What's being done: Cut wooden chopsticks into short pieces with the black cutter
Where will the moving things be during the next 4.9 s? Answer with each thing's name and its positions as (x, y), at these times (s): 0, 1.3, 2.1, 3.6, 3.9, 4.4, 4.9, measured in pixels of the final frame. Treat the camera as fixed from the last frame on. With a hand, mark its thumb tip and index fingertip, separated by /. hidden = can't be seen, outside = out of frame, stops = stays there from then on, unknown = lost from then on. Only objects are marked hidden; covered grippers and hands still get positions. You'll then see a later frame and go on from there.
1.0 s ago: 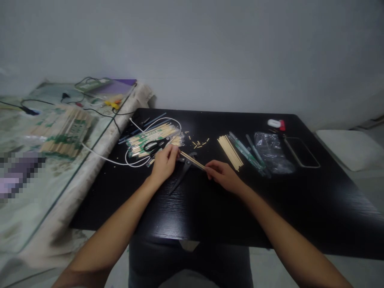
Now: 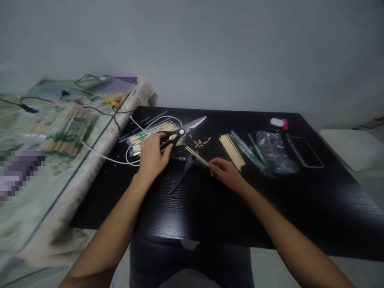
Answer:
black-handled scissors: (179, 133) (181, 140) (180, 136) (156, 141) stops
wooden chopstick: (199, 157) (199, 156) (199, 156) (195, 160) (190, 157) (192, 156) (178, 152)
wooden chopstick: (198, 158) (199, 157) (199, 157) (194, 162) (190, 158) (191, 157) (178, 153)
left hand: (170, 145)/(166, 136) (179, 152)/(169, 135) (175, 149)/(171, 140) (184, 150)/(182, 157) (176, 143)/(174, 152) (182, 146)/(184, 149) (162, 137)/(164, 144)

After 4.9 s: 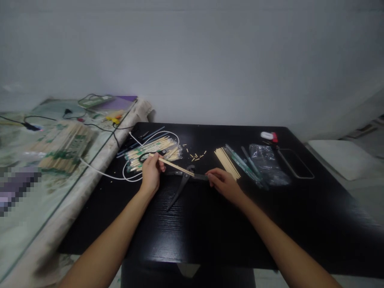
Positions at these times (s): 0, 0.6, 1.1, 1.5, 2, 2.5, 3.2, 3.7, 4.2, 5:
black cutter: (182, 184) (182, 184) (182, 184) (182, 184) (182, 184) (182, 184) (182, 184) (185, 177) (184, 177) (192, 168)
wooden chopstick: (176, 166) (178, 171) (179, 172) (179, 173) (180, 173) (180, 173) (202, 172) (210, 195) (213, 189) (211, 175)
wooden chopstick: (175, 167) (178, 172) (178, 173) (178, 174) (179, 173) (179, 173) (201, 170) (199, 194) stops
clear plastic chopstick wrapper: (200, 176) (240, 148) (235, 154) (237, 152) (239, 151) (239, 150) (246, 160) stops
left hand: (161, 152)/(162, 159) (166, 154)/(168, 161) (167, 155)/(169, 162) (168, 155)/(170, 163) (168, 155)/(170, 163) (169, 155)/(171, 163) (195, 182)/(200, 178) (189, 188)/(190, 169) (177, 193)/(176, 176) (187, 176)/(190, 166)
right hand: (207, 174)/(206, 177) (241, 154)/(241, 151) (240, 163)/(236, 161) (243, 161)/(236, 158) (244, 158)/(237, 148) (241, 157)/(236, 152) (209, 170)/(205, 166) (207, 178)/(205, 178) (207, 173)/(209, 168) (211, 174)/(204, 165)

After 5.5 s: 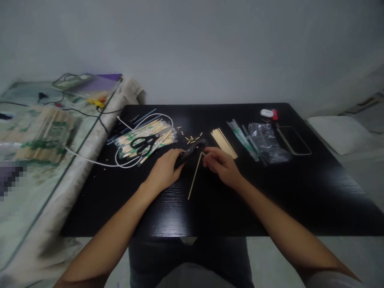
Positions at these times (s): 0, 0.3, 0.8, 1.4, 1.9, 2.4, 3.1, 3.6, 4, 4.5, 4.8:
left hand: (183, 161)/(185, 153) (184, 161)/(186, 154) (181, 164)/(185, 159) (183, 163)/(184, 158) (184, 164)/(187, 158) (181, 165)/(186, 161) (182, 164)/(187, 159) (182, 166)/(188, 158) (181, 165)/(186, 160) (181, 165)/(183, 162) (183, 164)/(182, 164)
right hand: (206, 157)/(200, 150) (206, 157)/(200, 151) (205, 156)/(200, 151) (202, 156)/(201, 156) (205, 158)/(201, 161) (204, 158)/(200, 164) (204, 158)/(200, 162) (204, 159)/(200, 165) (204, 158)/(199, 163) stops

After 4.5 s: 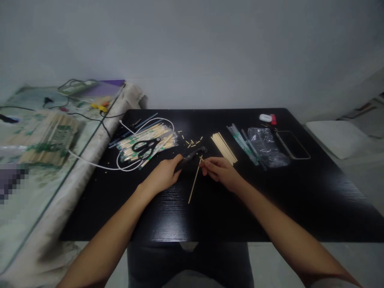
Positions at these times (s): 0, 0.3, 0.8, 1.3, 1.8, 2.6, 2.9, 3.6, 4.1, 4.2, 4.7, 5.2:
black cutter: (190, 158) (189, 158) (190, 159) (190, 160) (190, 159) (188, 160) (188, 160) (181, 157) (182, 152) (182, 152) (178, 148) (157, 138)
wooden chopstick: (207, 164) (206, 164) (208, 166) (212, 170) (212, 171) (213, 173) (213, 173) (215, 177) (218, 179) (219, 180) (193, 177) (189, 155)
left hand: (182, 168)/(184, 166) (183, 167)/(182, 167) (186, 167)/(187, 165) (185, 168)/(189, 165) (184, 169)/(185, 168) (184, 169)/(184, 170) (183, 169)/(183, 170) (183, 166)/(187, 168) (189, 165)/(186, 165) (189, 165)/(186, 164) (186, 159)/(181, 163) (174, 149)/(170, 147)
right hand: (204, 161)/(199, 166) (203, 161)/(198, 166) (204, 162)/(199, 168) (204, 163)/(200, 171) (204, 162)/(200, 171) (202, 161)/(199, 169) (201, 162)/(199, 168) (202, 160)/(199, 165) (203, 161)/(197, 155) (203, 161)/(197, 155) (205, 157)/(210, 156) (204, 158)/(212, 159)

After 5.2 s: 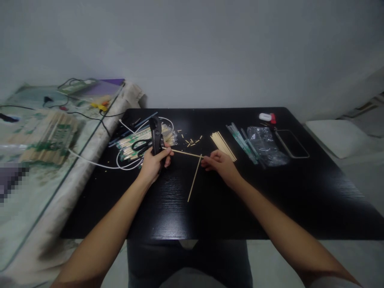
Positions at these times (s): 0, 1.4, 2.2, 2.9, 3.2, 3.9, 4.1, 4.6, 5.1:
black cutter: (157, 137) (158, 138) (161, 138) (165, 136) (168, 127) (165, 140) (166, 141) stops
wooden chopstick: (188, 154) (188, 165) (183, 176) (185, 174) (184, 160) (181, 156) (181, 156) (179, 158) (179, 159)
trimmed wooden chopstick: hidden (214, 148) (203, 163) (190, 175) (186, 158) (183, 156) (183, 156) (181, 158) (181, 159)
left hand: (173, 148)/(170, 146) (173, 146)/(171, 154) (177, 148)/(173, 153) (182, 148)/(176, 150) (185, 145)/(180, 143) (181, 154)/(178, 151) (182, 155)/(179, 151) (179, 155)/(175, 154) (177, 154)/(176, 153)
right hand: (203, 156)/(212, 158) (222, 154)/(221, 154) (201, 161)/(200, 162) (188, 181)/(186, 176) (182, 172)/(180, 167) (179, 164)/(179, 168) (180, 165)/(179, 169) (177, 164)/(176, 167) (176, 160)/(175, 165)

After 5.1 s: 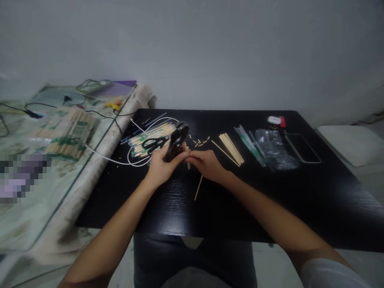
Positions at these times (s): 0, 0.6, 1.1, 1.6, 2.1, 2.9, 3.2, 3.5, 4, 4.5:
black cutter: (176, 142) (167, 151) (174, 152) (173, 153) (171, 140) (186, 151) stops
wooden chopstick: (188, 158) (188, 160) (187, 159) (186, 157) (200, 151) (198, 149) (198, 151) stops
trimmed wooden chopstick: (190, 158) (189, 161) (189, 161) (189, 161) (224, 160) hidden hidden hidden hidden hidden
left hand: (187, 153)/(185, 152) (161, 161)/(157, 147) (162, 163)/(163, 148) (151, 163)/(158, 156) (169, 147)/(168, 144) (187, 155)/(183, 159) (183, 158)/(182, 161) (181, 158)/(181, 160) (185, 156)/(182, 157) (183, 156)/(184, 156)
right hand: (185, 159)/(183, 163) (184, 158)/(180, 161) (183, 159)/(179, 160) (183, 159)/(179, 161) (214, 154)/(214, 155) (196, 148)/(194, 151) (196, 148)/(194, 152) (195, 148)/(193, 153) (194, 149)/(193, 154) (193, 149)/(194, 157)

